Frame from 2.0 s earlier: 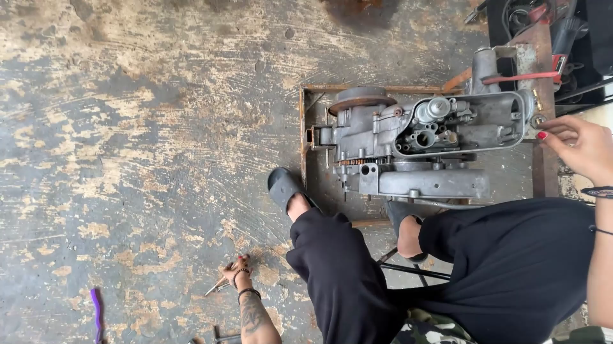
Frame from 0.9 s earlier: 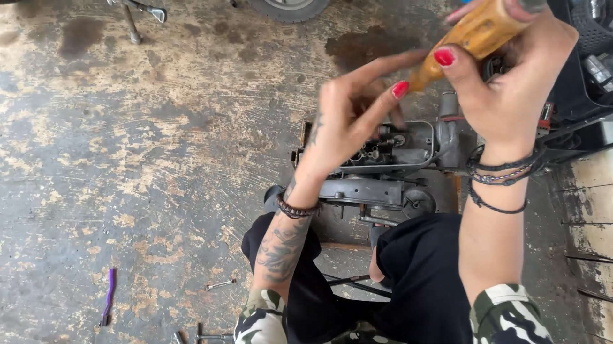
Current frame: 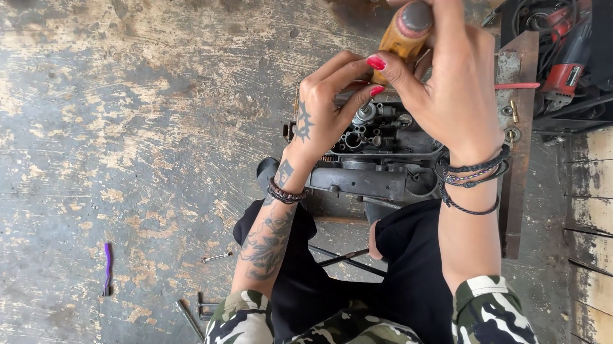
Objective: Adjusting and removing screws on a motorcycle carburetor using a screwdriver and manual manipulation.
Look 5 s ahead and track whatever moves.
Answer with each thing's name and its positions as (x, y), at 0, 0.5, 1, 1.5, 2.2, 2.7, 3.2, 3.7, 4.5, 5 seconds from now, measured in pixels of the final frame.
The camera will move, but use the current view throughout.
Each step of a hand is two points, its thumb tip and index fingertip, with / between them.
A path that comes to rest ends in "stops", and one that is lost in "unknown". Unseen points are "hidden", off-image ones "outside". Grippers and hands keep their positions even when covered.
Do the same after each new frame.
yellow-handled screwdriver: (397, 50) (383, 54) (376, 58) (369, 62) (365, 68) (364, 84) (360, 79) (359, 79) (356, 82) (358, 76)
left hand: (381, 86)/(378, 67) (375, 86)/(371, 72) (373, 88)/(370, 73) (369, 89)/(363, 74) (364, 91)/(366, 79) (373, 97)/(366, 88) (367, 92)/(358, 88) (366, 93)/(356, 91) (364, 94)/(359, 89) (358, 91)/(352, 85)
right hand: (373, 56)/(412, 4) (357, 63)/(378, 10) (352, 69)/(379, 10) (347, 74)/(365, 17) (338, 74)/(349, 36) (345, 44)/(345, 74) (337, 22)/(353, 61) (329, 20)/(352, 66) (320, 24)/(347, 75) (309, 7)/(320, 55)

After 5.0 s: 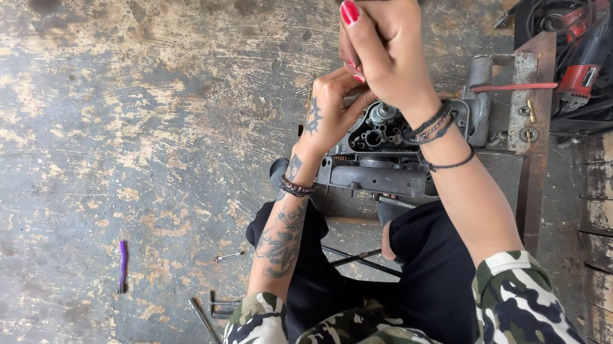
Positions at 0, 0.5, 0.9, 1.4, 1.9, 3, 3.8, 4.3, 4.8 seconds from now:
yellow-handled screwdriver: (383, 75) (384, 71) (383, 72) (383, 73) (382, 74) hidden (370, 51) (390, 30) hidden
left hand: (380, 90)/(375, 85) (388, 91)/(373, 93) (390, 91)/(384, 87) (384, 91)/(377, 94) (396, 80)/(381, 91) (387, 85)/(376, 97) (390, 82)/(368, 93) (390, 86)/(369, 98) (394, 86)/(374, 91)
right hand: (346, 9)/(350, 55) (349, 42)/(353, 58) (366, 39)/(381, 67) (363, 42)/(371, 73) (359, 15)/(369, 45) (334, 21)/(358, 73) (366, 4)/(356, 39) (354, 8)/(367, 56) (383, 16)/(380, 56)

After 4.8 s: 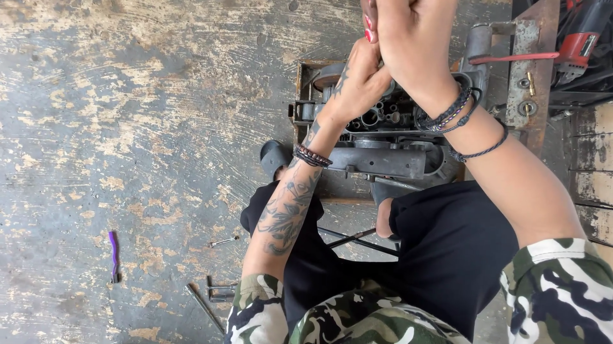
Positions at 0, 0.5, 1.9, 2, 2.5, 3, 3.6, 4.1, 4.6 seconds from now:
yellow-handled screwdriver: hidden hidden (379, 47) (379, 54) (377, 54) (352, 43) (362, 17) (328, 27) (405, 17)
left hand: (393, 59)/(371, 66) (385, 59)/(362, 69) (398, 51)/(371, 58) (396, 52)/(372, 69) (394, 50)/(378, 70) (392, 50)/(395, 53) (402, 70)/(400, 75) (411, 54)/(401, 63) (415, 50)/(412, 15)
right hand: outside/(379, 25) outside/(364, 39) unknown

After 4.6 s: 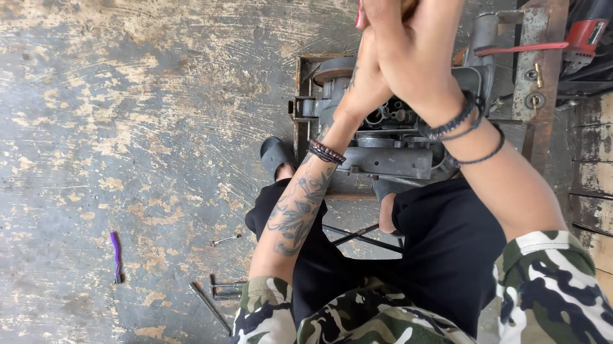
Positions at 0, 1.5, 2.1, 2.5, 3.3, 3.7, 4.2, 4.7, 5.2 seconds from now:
yellow-handled screwdriver: (408, 10) (390, 11) (392, 13) (392, 29) (401, 17) (402, 21) (401, 26) (409, 24) (401, 18)
left hand: (418, 45)/(415, 7) (418, 42)/(423, 40) (408, 52)/(392, 14) (398, 51)/(387, 21) (412, 70)/(408, 13) (411, 53)/outside (400, 52)/(397, 35) (410, 55)/(405, 9) (402, 64)/(405, 5)

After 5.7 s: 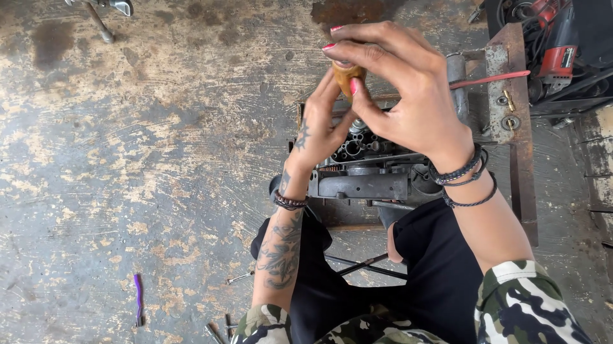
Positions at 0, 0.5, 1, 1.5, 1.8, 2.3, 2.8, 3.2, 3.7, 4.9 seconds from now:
yellow-handled screwdriver: (349, 78) (351, 64) (363, 68) (344, 76) (339, 74) (333, 85) (326, 85) (318, 89) (248, 94) hidden
left hand: (359, 103)/(360, 68) (359, 103)/(356, 60) (363, 103)/(365, 83) (357, 104)/(361, 81) (364, 98)/(342, 77) (366, 96)/(338, 92) (358, 98)/(327, 90) (357, 97)/(327, 96) (264, 77)/(223, 74) unknown
right hand: (355, 72)/(328, 49) (342, 63)/(350, 58) (349, 70)/(367, 56) (349, 71)/(337, 53) (358, 87)/(357, 18) (361, 119)/(366, 111) (358, 130)/(366, 111) (357, 120)/(353, 103) (357, 119)/(345, 101) (466, 187)/(466, 186)

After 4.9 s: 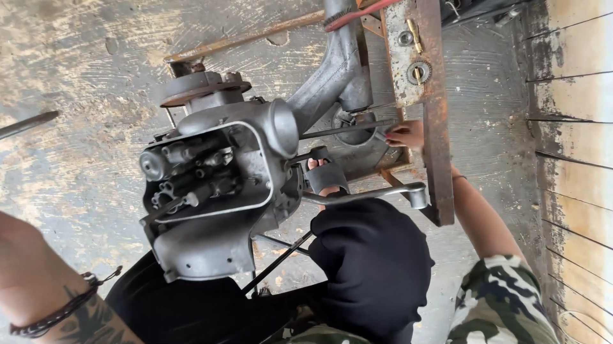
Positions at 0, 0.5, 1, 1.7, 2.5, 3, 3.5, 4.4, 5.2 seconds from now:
yellow-handled screwdriver: hidden hidden outside (9, 157) (26, 158) (11, 144) outside (140, 204) (322, 133)
round silver carburetor cap: (151, 164) (151, 164) (151, 164) (114, 145) hidden hidden hidden hidden hidden
right hand: (388, 135)/(389, 133) (406, 122)/(405, 116) (475, 99)/(471, 73) (137, 156)/(105, 120) (445, 150)/(439, 147) (364, 135)/(364, 132) (385, 129)/(388, 126) (162, 219)/(162, 163) (344, 151)/(344, 124)

